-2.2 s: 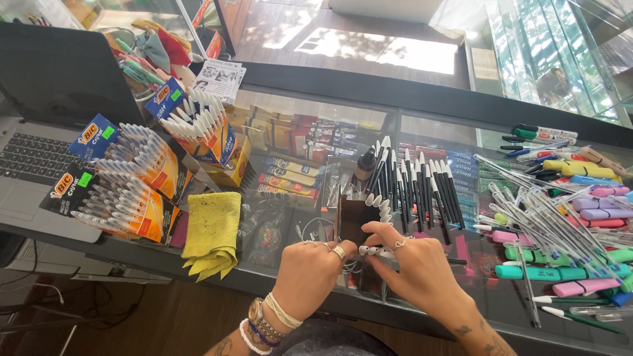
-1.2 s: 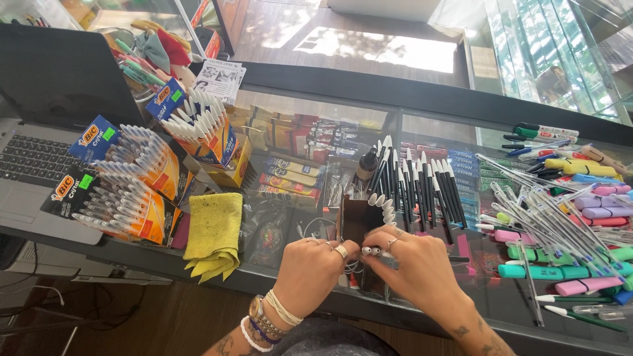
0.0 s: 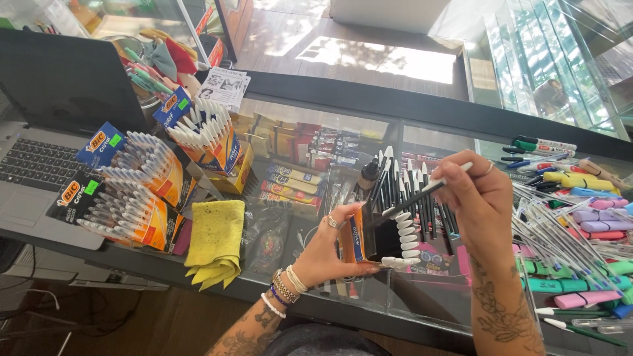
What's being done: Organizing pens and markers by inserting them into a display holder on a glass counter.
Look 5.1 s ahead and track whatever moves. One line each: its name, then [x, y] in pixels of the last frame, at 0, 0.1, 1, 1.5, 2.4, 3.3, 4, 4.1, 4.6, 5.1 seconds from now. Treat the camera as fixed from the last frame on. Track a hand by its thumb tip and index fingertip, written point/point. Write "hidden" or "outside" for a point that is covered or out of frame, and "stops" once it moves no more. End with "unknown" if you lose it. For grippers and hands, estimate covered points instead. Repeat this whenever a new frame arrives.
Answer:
cardboard pen display box: [376, 237] [377, 238] [369, 246] [369, 244] [368, 245] [371, 248] [374, 249] stops
black pen with white cap: [425, 191] [415, 188] [368, 213] [367, 217] [370, 224] [371, 225] [372, 226] [372, 226] stops
black pen with white cap: hidden hidden hidden hidden hidden [378, 176] [378, 176] [377, 176] [389, 169] [443, 175]
left hand: [376, 276]/[362, 206] [374, 269]/[361, 216] [364, 278]/[362, 222] [365, 275]/[362, 224] [364, 272]/[362, 221] [365, 275]/[366, 224] [370, 279]/[364, 228] [371, 279]/[364, 229] [371, 276]/[365, 228] [374, 277]/[369, 231]
right hand: [448, 164]/[433, 175] [445, 170]/[436, 176] [360, 209]/[364, 209] [354, 217]/[368, 224] [371, 226]/[368, 221] [404, 228]/[404, 198] [385, 160]/[396, 172] [382, 151]/[397, 168] [388, 142]/[396, 155] [479, 171]/[464, 166]

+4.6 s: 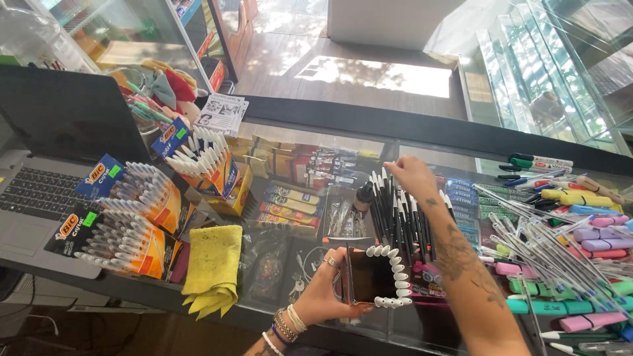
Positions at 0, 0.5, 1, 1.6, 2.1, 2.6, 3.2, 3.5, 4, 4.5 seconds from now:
black pen with white cap: [386, 193] [429, 221] [363, 251] [366, 253] stops
black pen with white cap: hidden hidden hidden hidden [393, 208] [395, 213] [396, 183] [435, 173] [383, 298] [377, 304]
right hand: [385, 163]/[393, 176] [471, 205]/[456, 199] [367, 242]/[352, 240] [367, 248]/[356, 251] [368, 255]/[359, 251] [388, 180]/[392, 187] [392, 157]/[402, 171] [465, 145]/[463, 151] [384, 296]/[385, 294] [380, 304]/[378, 301]

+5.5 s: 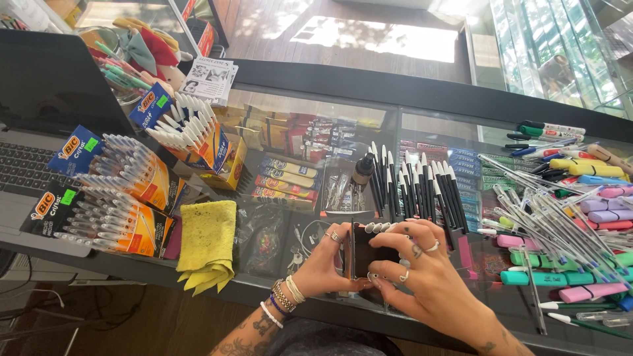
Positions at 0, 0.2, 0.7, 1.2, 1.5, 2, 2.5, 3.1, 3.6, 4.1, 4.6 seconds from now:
black pen with white cap: hidden hidden hidden hidden hidden hidden [463, 192] [463, 192] [462, 196] [467, 179] [373, 212]
right hand: [373, 275]/[373, 272] [430, 253]/[419, 226] [379, 286]/[381, 256] [387, 285]/[379, 260] [380, 283]/[391, 277] [373, 280]/[379, 277] [360, 275]/[368, 270] [411, 276]/[411, 251] [448, 185]/[459, 177] [469, 163]/[485, 161] [370, 215]/[369, 184]

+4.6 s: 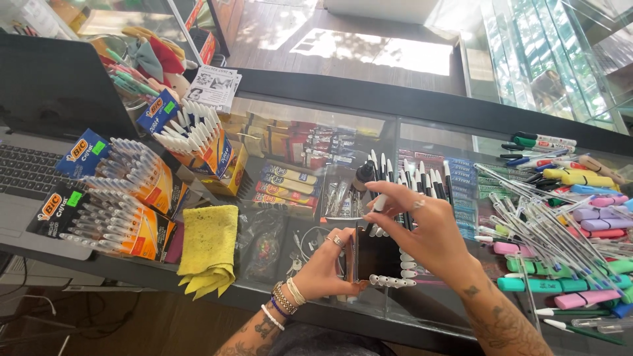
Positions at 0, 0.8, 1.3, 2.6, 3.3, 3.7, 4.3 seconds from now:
black pen with white cap: [374, 215] [368, 226] [364, 225] [367, 231] stops
black pen with white cap: [449, 190] [449, 190] [449, 190] [449, 194] [506, 188] [402, 263] [376, 271]
right hand: [369, 219]/[369, 188] [367, 213]/[364, 213] [360, 213]/[364, 214] [441, 173]/[456, 172] [519, 175]/[536, 172] [389, 271]/[401, 257] [372, 275]/[372, 266]

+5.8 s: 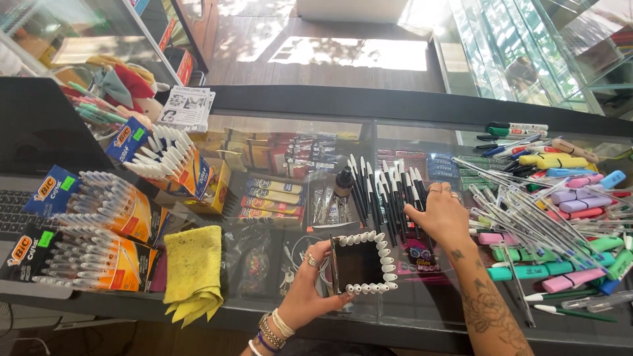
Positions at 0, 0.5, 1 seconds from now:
bunch of black pens with white caps: [417, 198] [422, 183] [453, 194]
right hand: [406, 205]/[434, 186] [427, 196]/[432, 195] [438, 191]/[443, 192]

